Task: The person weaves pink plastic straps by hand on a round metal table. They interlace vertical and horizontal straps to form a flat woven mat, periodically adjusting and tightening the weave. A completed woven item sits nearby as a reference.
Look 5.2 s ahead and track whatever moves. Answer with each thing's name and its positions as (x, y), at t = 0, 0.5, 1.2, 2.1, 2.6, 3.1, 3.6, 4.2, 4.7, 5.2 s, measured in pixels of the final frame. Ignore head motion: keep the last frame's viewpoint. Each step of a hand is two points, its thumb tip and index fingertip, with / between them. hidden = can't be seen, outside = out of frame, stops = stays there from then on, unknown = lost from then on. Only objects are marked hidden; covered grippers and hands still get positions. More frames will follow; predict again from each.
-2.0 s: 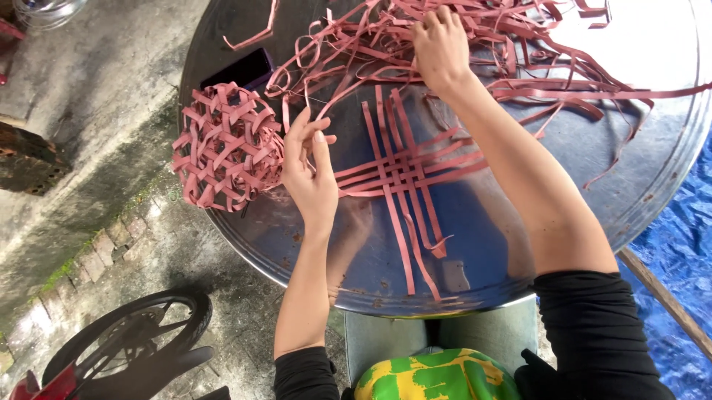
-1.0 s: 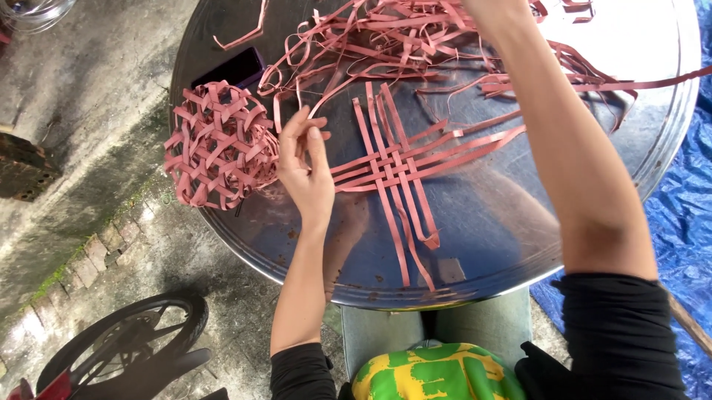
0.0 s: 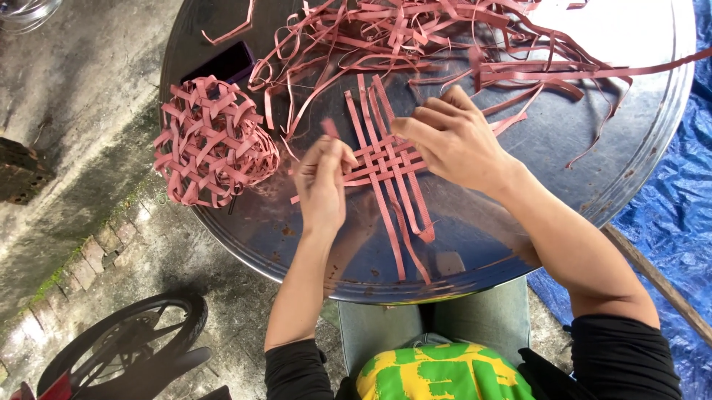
pink plastic strap: (389, 138) (368, 135) (364, 133) (350, 130) (354, 128) (354, 134) (350, 155) (424, 74) (445, 71) (458, 72)
left hand: (334, 142)/(349, 156) (299, 139)/(313, 133) (271, 139)/(286, 137) (274, 139)/(285, 143) (265, 142)/(281, 149) (285, 147)/(285, 146) (266, 157)/(293, 166) (356, 143)/(353, 117) (394, 167)/(392, 137) (396, 174)/(393, 140)
right hand: (406, 129)/(394, 131) (401, 139)/(397, 136) (435, 105)/(425, 104) (442, 93)/(425, 91) (453, 83)/(438, 90) (411, 156)/(413, 142) (410, 130)/(397, 131) (437, 88)/(430, 84) (471, 86)/(462, 84) (468, 89)/(467, 84)

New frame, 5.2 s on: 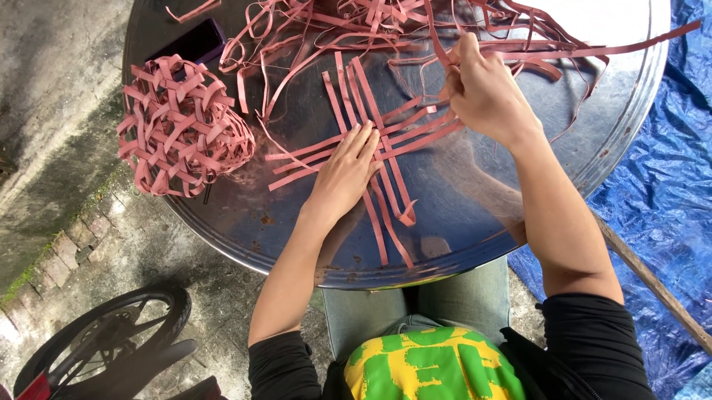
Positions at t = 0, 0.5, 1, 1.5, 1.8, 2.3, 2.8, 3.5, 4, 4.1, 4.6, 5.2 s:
pink plastic strap: (443, 58) (468, 56) (471, 80) (458, 84) (489, 86) (454, 85) (442, 90) (422, 100) (431, 118) (429, 117) (413, 137) (405, 138)
right hand: (454, 76)/(452, 70) (483, 72)/(484, 72) (483, 102)/(482, 101) (456, 96)/(461, 106) (486, 85)/(484, 92) (451, 90)/(453, 92) (442, 91)/(438, 79) (436, 103)/(422, 100) (446, 125)/(452, 101) (446, 130)/(445, 124) (424, 153)/(415, 144) (411, 161)/(405, 151)

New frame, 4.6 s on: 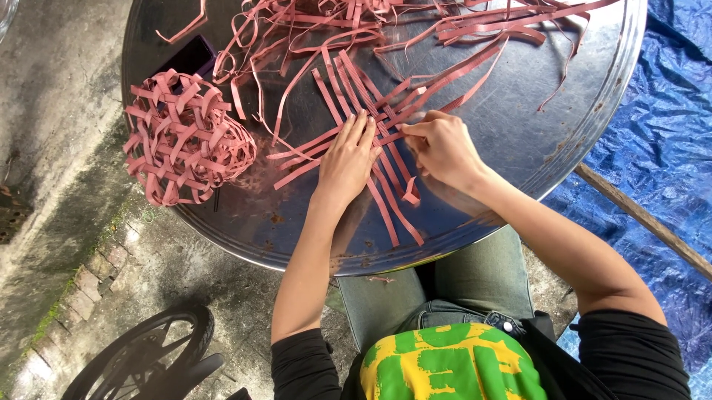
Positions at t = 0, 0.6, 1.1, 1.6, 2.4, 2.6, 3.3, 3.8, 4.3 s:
pink plastic strap: (399, 124) (392, 128) (387, 127) (379, 135) (378, 136) (376, 135) (379, 137) stops
left hand: (380, 149)/(372, 120) (379, 151)/(371, 122) (374, 152)/(362, 107) (359, 168)/(341, 125) (355, 172)/(341, 129) (355, 171)/(340, 126) (357, 170)/(340, 128) (356, 168)/(343, 138) (356, 164)/(346, 139)
right hand: (412, 139)/(403, 131) (402, 148)/(395, 140) (400, 141)/(396, 126) (387, 159)/(379, 121) (385, 160)/(374, 117) (383, 160)/(366, 105) (385, 161)/(375, 117) (372, 157)/(367, 126) (372, 152)/(368, 128)

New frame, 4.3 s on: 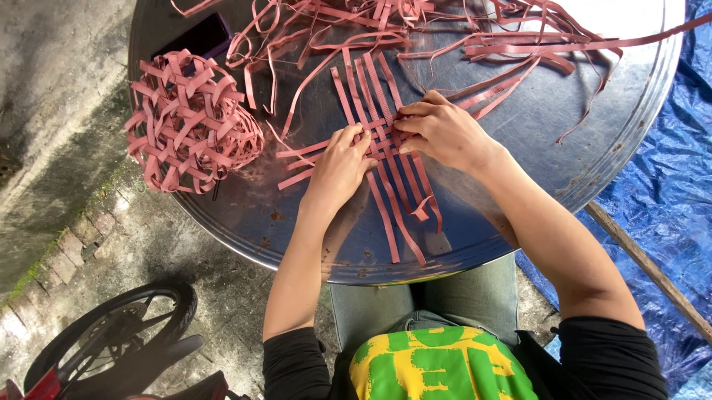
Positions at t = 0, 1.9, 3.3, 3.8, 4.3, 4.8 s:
pink plastic strap: hidden hidden hidden (421, 80) (410, 94) (497, 111)
left hand: (376, 162)/(369, 136) (376, 135)/(369, 108) (301, 107)/(294, 80) (296, 123)/(247, 62) (294, 117)/(295, 86) (357, 135)/(359, 113)

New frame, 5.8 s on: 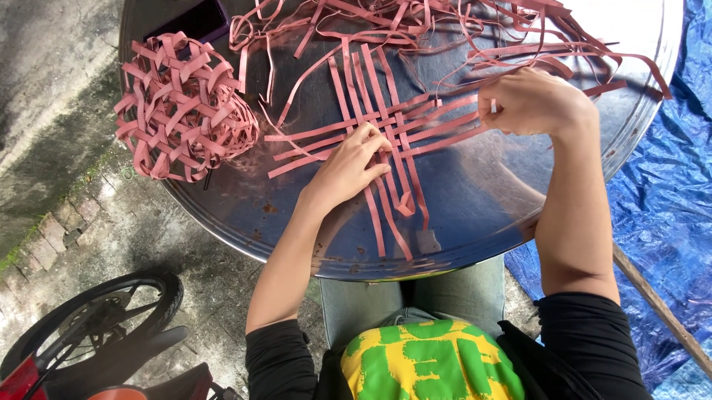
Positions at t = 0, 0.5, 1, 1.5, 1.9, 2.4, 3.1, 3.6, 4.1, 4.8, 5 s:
pink plastic strap: (487, 127) (482, 130) (480, 135) (475, 134) (491, 136) (481, 134) (481, 141) (478, 143) (476, 144) (472, 142) (486, 139)
left hand: (389, 168)/(387, 155) (388, 165)/(387, 154) (387, 165)/(387, 153) (386, 167)/(386, 153) (388, 171)/(387, 158) (388, 170)/(385, 164) (387, 166)/(392, 160) (387, 166)/(394, 156) (399, 165)/(406, 157) (400, 177)/(410, 139) (398, 177)/(399, 127)
right hand: (496, 116)/(492, 125) (482, 125)/(488, 130) (491, 122)/(487, 135) (501, 114)/(491, 124) (451, 147)/(456, 150) (443, 146)/(455, 147) (444, 149)/(455, 148) (441, 151)/(452, 150) (440, 153)/(454, 153) (423, 152)/(426, 145) (406, 141)/(420, 132)

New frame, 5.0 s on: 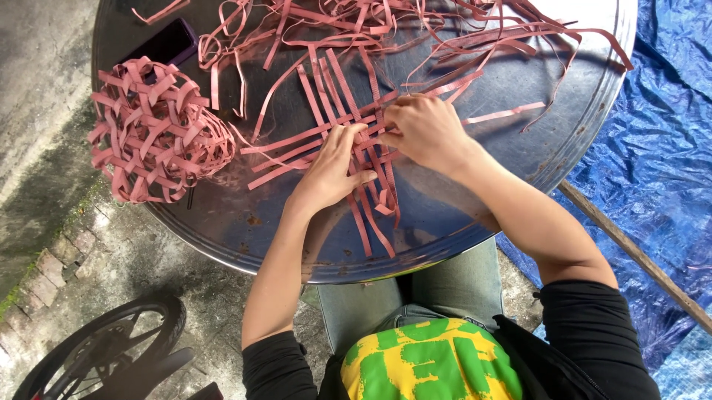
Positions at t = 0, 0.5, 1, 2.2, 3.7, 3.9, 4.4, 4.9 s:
pink plastic strap: (434, 133) (434, 133) (434, 133) (416, 147) (426, 139) (427, 138) (424, 143) (428, 137)
left hand: (374, 176)/(368, 128) (377, 175)/(361, 119) (377, 174)/(365, 118) (364, 154)/(360, 116) (353, 178)/(360, 159) (354, 178)/(360, 160) (355, 175)/(352, 155) (360, 169)/(351, 160)
right hand: (377, 141)/(391, 130) (385, 150)/(398, 143) (386, 146)/(394, 139) (409, 156)/(410, 143) (410, 152)/(406, 136) (410, 150)/(405, 142) (411, 150)/(411, 146) (406, 147)/(410, 139)

